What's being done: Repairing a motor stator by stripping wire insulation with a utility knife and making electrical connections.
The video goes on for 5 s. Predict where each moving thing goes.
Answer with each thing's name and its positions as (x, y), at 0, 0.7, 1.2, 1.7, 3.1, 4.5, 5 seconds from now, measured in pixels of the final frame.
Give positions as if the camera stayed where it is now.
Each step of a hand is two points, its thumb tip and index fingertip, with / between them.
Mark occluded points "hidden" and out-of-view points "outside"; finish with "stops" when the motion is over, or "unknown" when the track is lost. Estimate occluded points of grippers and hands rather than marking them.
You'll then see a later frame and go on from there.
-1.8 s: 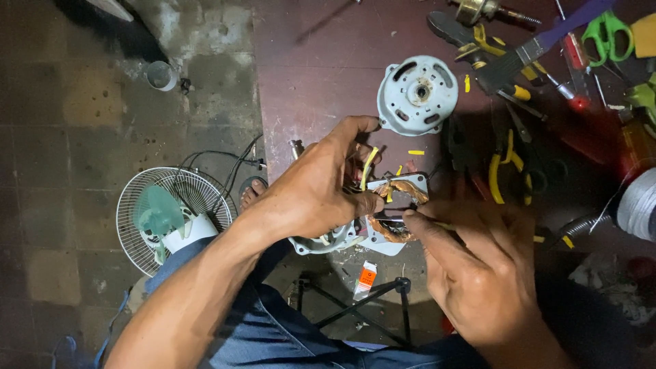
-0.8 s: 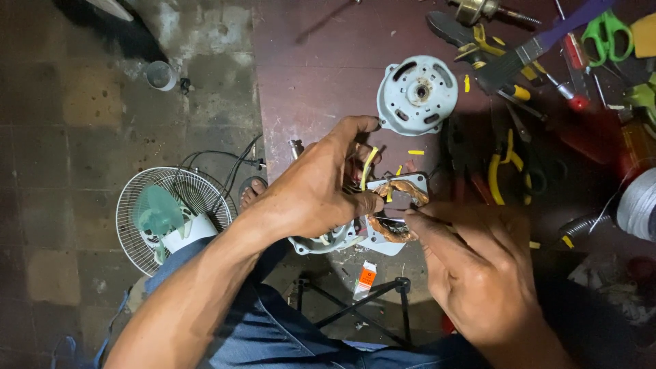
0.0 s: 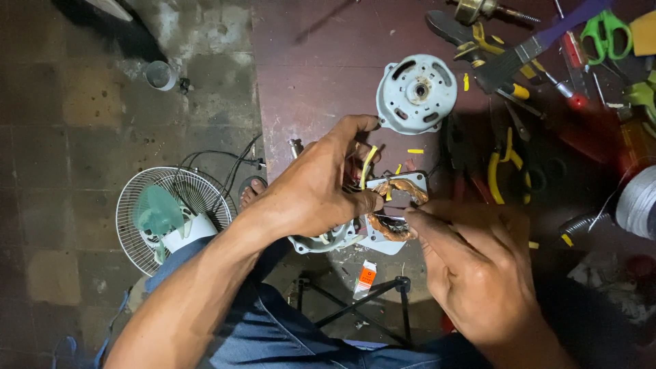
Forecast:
left hand: (371, 205)/(378, 125) (372, 206)/(378, 124) (372, 206)/(378, 125) (368, 207)/(375, 122) (372, 212)/(377, 128) (360, 220)/(380, 124) (354, 216)/(380, 125)

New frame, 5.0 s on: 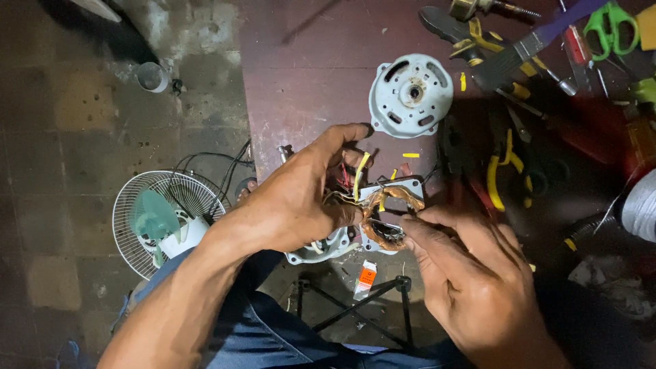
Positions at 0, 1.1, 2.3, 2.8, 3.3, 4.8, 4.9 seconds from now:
left hand: (347, 224)/(371, 130) (354, 227)/(371, 130) (360, 232)/(373, 129) (354, 226)/(369, 132) (349, 228)/(370, 132) (357, 230)/(373, 132) (354, 230)/(373, 132)

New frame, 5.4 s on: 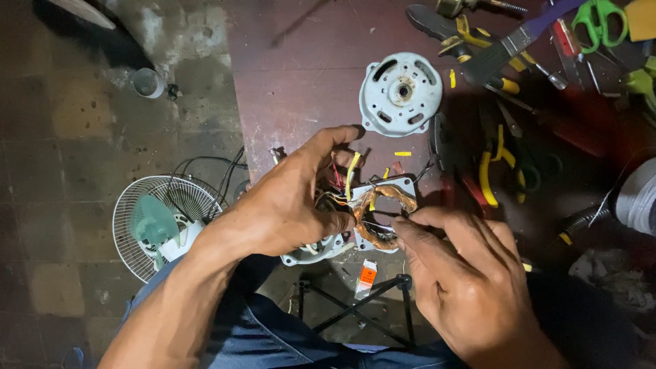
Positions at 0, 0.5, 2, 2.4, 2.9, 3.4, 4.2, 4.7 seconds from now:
yellow and black utility knife: (397, 215) (399, 214) (398, 213) (397, 213) (396, 216) (397, 216) (397, 219) (452, 217)
left hand: (348, 231)/(360, 129) (347, 229)/(362, 129) (345, 227)/(362, 127) (348, 224)/(361, 133) (344, 228)/(360, 129) (350, 229)/(361, 131) (346, 228)/(355, 131) (327, 230)/(342, 133)
right hand: (413, 252)/(398, 222) (412, 251)/(399, 222) (412, 254)/(397, 221) (411, 251)/(398, 220) (413, 254)/(397, 222) (412, 257)/(399, 225) (413, 265)/(395, 235) (440, 228)/(434, 197)

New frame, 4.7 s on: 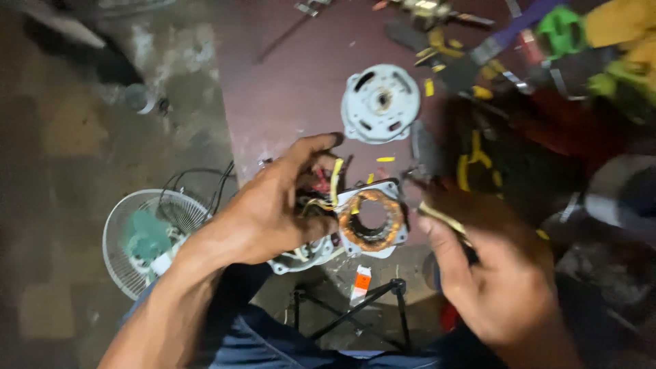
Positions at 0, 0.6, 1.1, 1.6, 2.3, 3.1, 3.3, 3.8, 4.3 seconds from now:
yellow and black utility knife: (443, 219) (469, 173) (460, 178) (493, 172) (467, 248) (503, 239) (525, 248) (613, 221) (562, 219)
small coil of solder wire: hidden hidden hidden hidden (414, 218) (345, 201) (350, 196) (350, 202) (348, 195)
left hand: (323, 233)/(337, 139) (180, 210)/(154, 180) (222, 153)/(201, 134) (263, 135)/(245, 114) (390, 236)/(388, 201) (330, 242)/(314, 224) (333, 237)/(317, 225) (327, 233)/(327, 222) (344, 226)/(340, 206)
right hand: (431, 230)/(425, 201) (447, 179)/(452, 182) (461, 192)/(469, 176) (490, 187)/(500, 173) (426, 264)/(436, 255) (504, 230)/(473, 242) (533, 244)/(503, 252) (584, 242)/(566, 197) (540, 219)/(491, 197)

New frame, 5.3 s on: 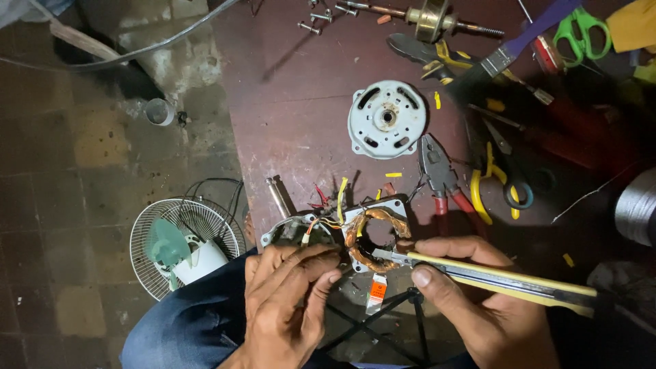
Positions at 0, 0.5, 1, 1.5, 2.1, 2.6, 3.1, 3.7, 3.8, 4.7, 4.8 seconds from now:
yellow and black utility knife: (494, 279) (495, 281) (495, 285) (493, 284) (468, 276) (462, 274) stops
right hand: (425, 281)/(418, 256) (423, 286)/(415, 259) (420, 289)/(415, 262) (419, 286)/(414, 261) (395, 275)/(401, 248) (390, 267)/(394, 249) stops

